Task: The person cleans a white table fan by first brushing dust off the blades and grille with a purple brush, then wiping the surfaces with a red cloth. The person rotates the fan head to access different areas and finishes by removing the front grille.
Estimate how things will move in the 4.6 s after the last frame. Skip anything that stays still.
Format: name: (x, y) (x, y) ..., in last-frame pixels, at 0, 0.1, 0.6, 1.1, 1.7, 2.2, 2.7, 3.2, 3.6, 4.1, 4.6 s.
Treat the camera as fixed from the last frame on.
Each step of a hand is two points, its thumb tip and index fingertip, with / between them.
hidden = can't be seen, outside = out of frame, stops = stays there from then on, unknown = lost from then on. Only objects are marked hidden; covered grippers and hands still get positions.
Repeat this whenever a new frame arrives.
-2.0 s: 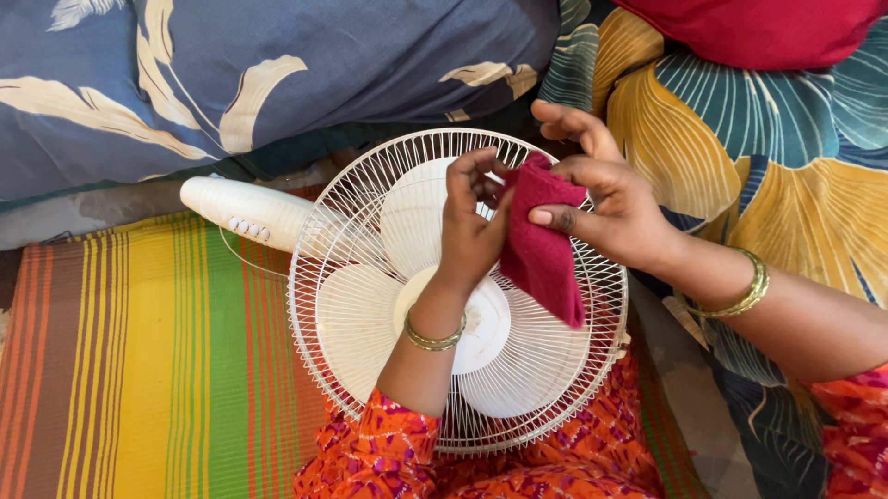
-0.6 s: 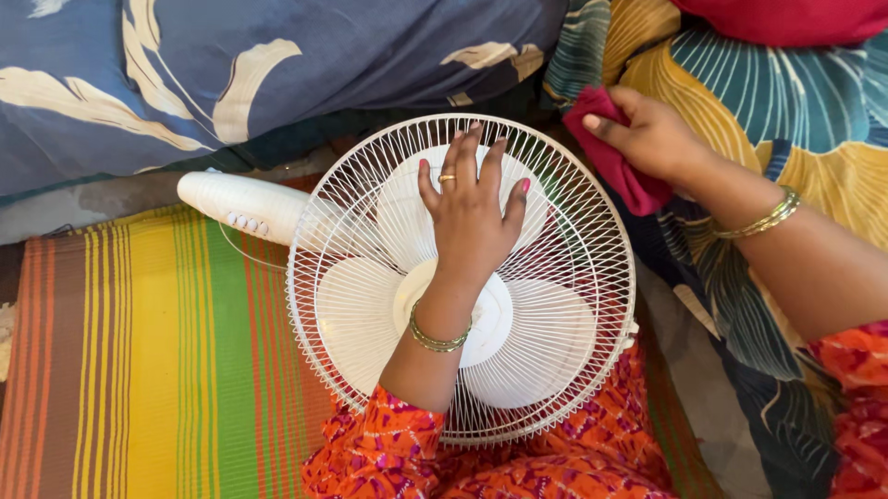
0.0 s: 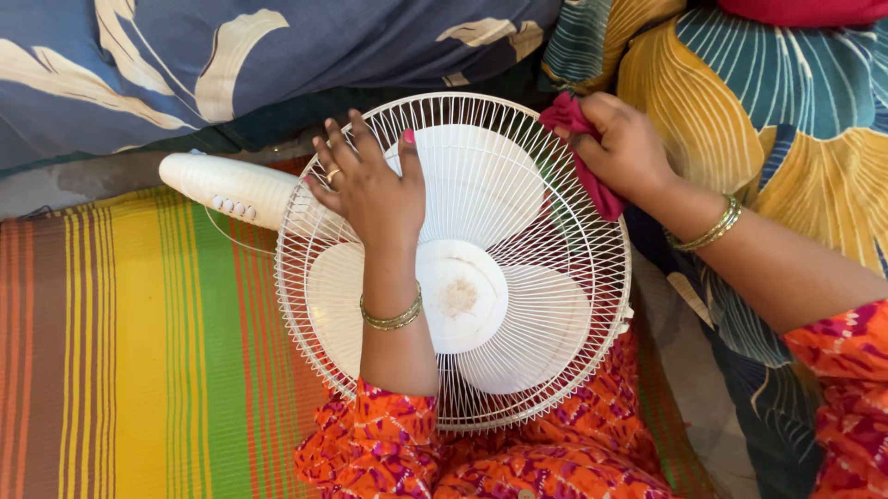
red cloth: (583, 155) (580, 157) (575, 162) (548, 187) (492, 266) (534, 169) (577, 149) (566, 147) (536, 126) (515, 149) (486, 227)
left hand: (406, 139)/(352, 113) (408, 137)/(354, 114) (407, 137)/(354, 116) (406, 138)/(353, 116) (406, 143)/(351, 117) (409, 142)/(353, 117) (431, 144)/(376, 114) (453, 130)/(400, 106) (478, 127)/(431, 115) (468, 102)/(435, 77) (463, 93)/(438, 86)
right hand: (568, 136)/(577, 121) (568, 136)/(578, 123) (565, 149)/(580, 140) (546, 186)/(557, 170) (482, 283)/(471, 264) (535, 145)/(531, 134) (564, 130)/(556, 109) (535, 111)/(551, 105) (522, 115)/(532, 105) (512, 163)/(498, 138) (468, 257)/(457, 234)

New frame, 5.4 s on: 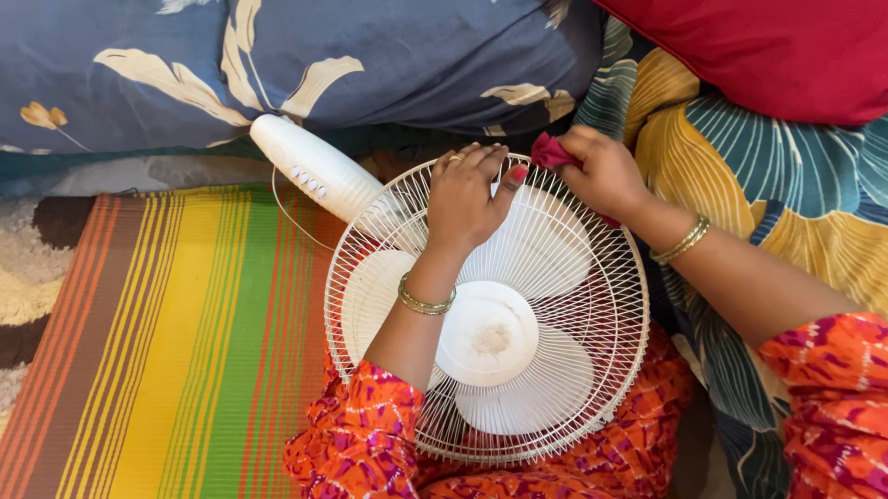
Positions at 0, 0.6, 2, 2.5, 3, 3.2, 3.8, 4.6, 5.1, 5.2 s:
white table fan: (486, 328) (481, 314) (490, 311) (498, 307) (485, 297) (484, 301) (490, 294) (491, 289) (470, 281) (465, 282)
red cloth: (561, 161) (532, 219) (544, 145) (501, 272) (464, 128) (465, 141) (487, 231) (407, 157) (394, 162) (394, 171)
left hand: (522, 171)/(504, 149) (507, 146)/(507, 134) (558, 289)/(532, 232) (555, 365)/(542, 315) (545, 385)/(539, 327) (542, 388)/(537, 334) (540, 386)/(542, 344) (555, 411)/(555, 376) (478, 335)/(450, 289) (451, 310)/(396, 269)
right hand: (565, 167)/(558, 155) (514, 239)/(513, 222) (522, 153)/(523, 132) (477, 306)/(475, 282) (410, 135)/(434, 129) (414, 151)/(441, 145) (456, 248)/(445, 207) (358, 177)/(372, 157) (358, 183)/(360, 161) (360, 192)/(354, 162)

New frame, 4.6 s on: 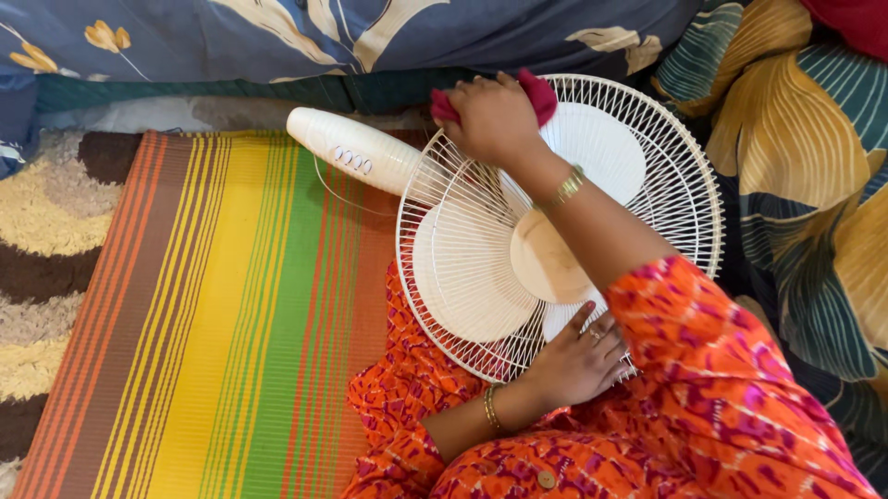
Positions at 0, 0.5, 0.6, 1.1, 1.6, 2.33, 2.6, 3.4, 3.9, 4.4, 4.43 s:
white table fan: (561, 247) (548, 233) (545, 233) (528, 217) (540, 219) (562, 247) (562, 247) (562, 247) (559, 253) stops
red cloth: (493, 103) (479, 107) (477, 117) (484, 157) (539, 227) (528, 223) (488, 237) (421, 244) (422, 163) (422, 197) (424, 196)
left hand: (623, 369)/(623, 337) (552, 289)/(526, 241) (526, 261)/(473, 217) (483, 242)/(431, 207) (490, 246)/(443, 209) (488, 265)/(489, 232) (425, 256)/(452, 216) (415, 256)/(396, 218) (424, 193)/(407, 153) (450, 233)/(441, 184) (453, 236)/(444, 186)
right hand: (441, 120)/(455, 101) (440, 127)/(444, 105) (440, 138)/(437, 105) (454, 176)/(444, 146) (500, 239)/(496, 211) (586, 189)/(520, 171) (545, 215)/(494, 205) (496, 256)/(491, 231) (539, 230)/(573, 182) stops

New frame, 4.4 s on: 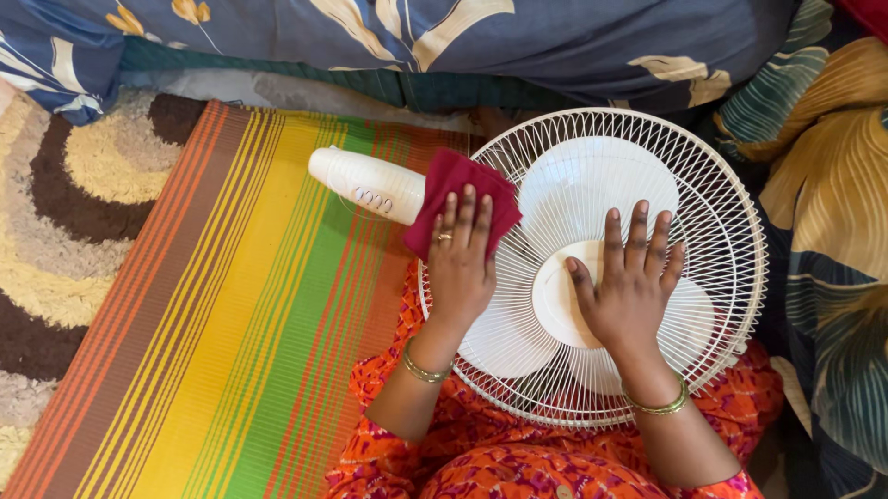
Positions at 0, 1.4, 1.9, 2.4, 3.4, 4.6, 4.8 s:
white table fan: (588, 288) (586, 290) (585, 288) (589, 282) (607, 293) (580, 275) (570, 284)
red cloth: (462, 202) (469, 187) (453, 198) (534, 271) (528, 261) (427, 278) (412, 293)
left hand: (485, 246)/(484, 195) (472, 187)/(453, 162) (460, 215)/(456, 184) (554, 307)/(565, 271) (553, 292)/(552, 252) (432, 302)/(418, 269) (423, 308)/(412, 286)
right hand: (571, 259)/(616, 215) (570, 258)/(612, 214) (571, 258)/(612, 215) (593, 245)/(613, 205) (604, 236)/(636, 199) (646, 230)/(717, 202) (689, 225)/(746, 208)

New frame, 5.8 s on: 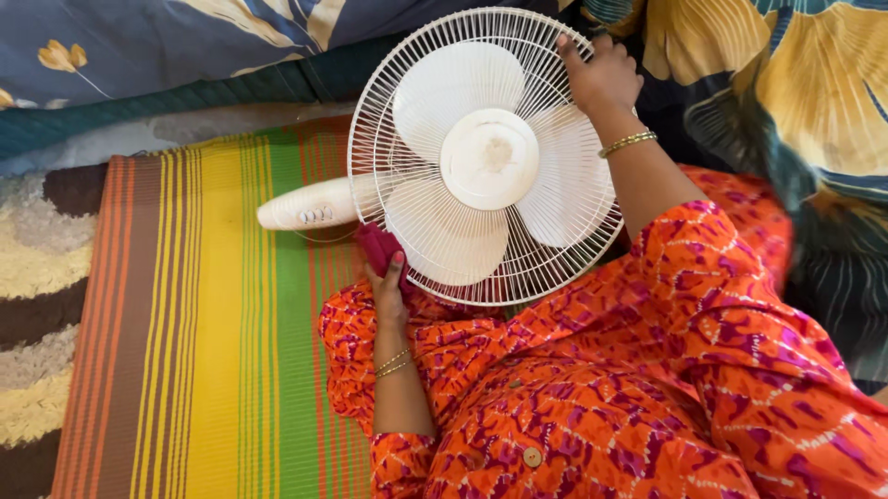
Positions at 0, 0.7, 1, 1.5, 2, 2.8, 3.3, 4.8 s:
white table fan: (488, 159) (481, 145) (485, 137) (498, 179) (504, 171) (479, 143) (494, 133) (487, 74)
red cloth: (382, 254) (377, 252) (379, 250) (354, 222) (390, 264) (349, 269) (357, 223) (345, 206)
left hand: (397, 256)/(376, 246) (390, 248)/(375, 236) (392, 246)/(376, 235) (351, 204)/(352, 200) (396, 282)/(378, 261) (351, 296)/(334, 279) (371, 243)/(336, 240) (408, 187)/(393, 188)
right hand: (561, 43)/(596, 46) (565, 17)/(580, 42) (566, 17)/(582, 36) (616, 84)/(638, 97) (625, 64)/(639, 76) (575, 32)/(598, 43) (586, 33)/(608, 63) (741, 171)/(737, 173)

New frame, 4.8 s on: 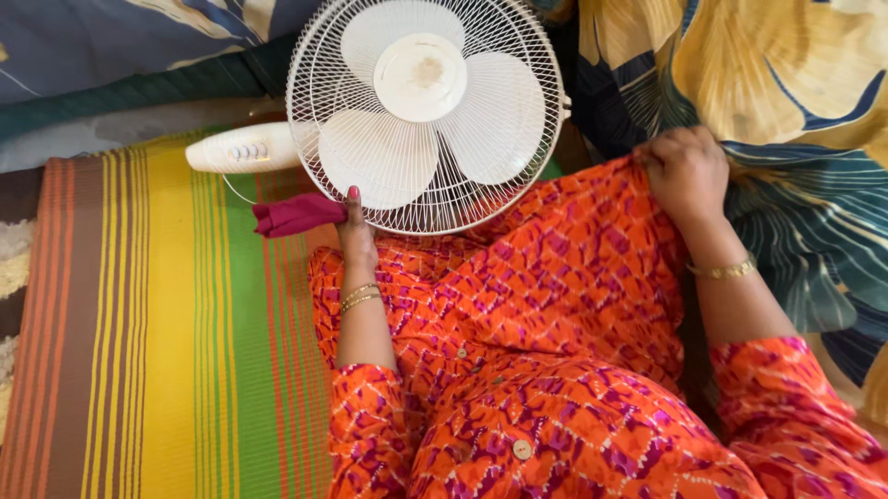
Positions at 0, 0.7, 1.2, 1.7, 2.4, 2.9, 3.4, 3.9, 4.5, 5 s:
white table fan: (422, 83) (423, 81) (417, 92) (436, 84) (443, 83) (451, 109) (475, 144) stops
red cloth: (297, 215) (305, 193) (292, 207) (285, 216) (314, 220) (307, 216) (314, 218) stops
left hand: (354, 193)/(346, 195) (364, 192)/(328, 190) (332, 191)/(327, 188) (319, 199)/(322, 202) (321, 184)/(329, 178) (321, 179)/(332, 179) (323, 187)/(337, 188) (325, 186)/(339, 182) (329, 190)/(341, 210) (335, 185)/(345, 198)
right hand: (648, 155)/(646, 157) (561, 21)/(573, 41) (568, 72)/(565, 80) (554, 59)/(559, 65) (562, 61)/(558, 74) (586, 74)/(577, 84) (604, 55)/(584, 75) (591, 50)/(571, 72) (593, 59)/(603, 87) (587, 51)/(590, 71)

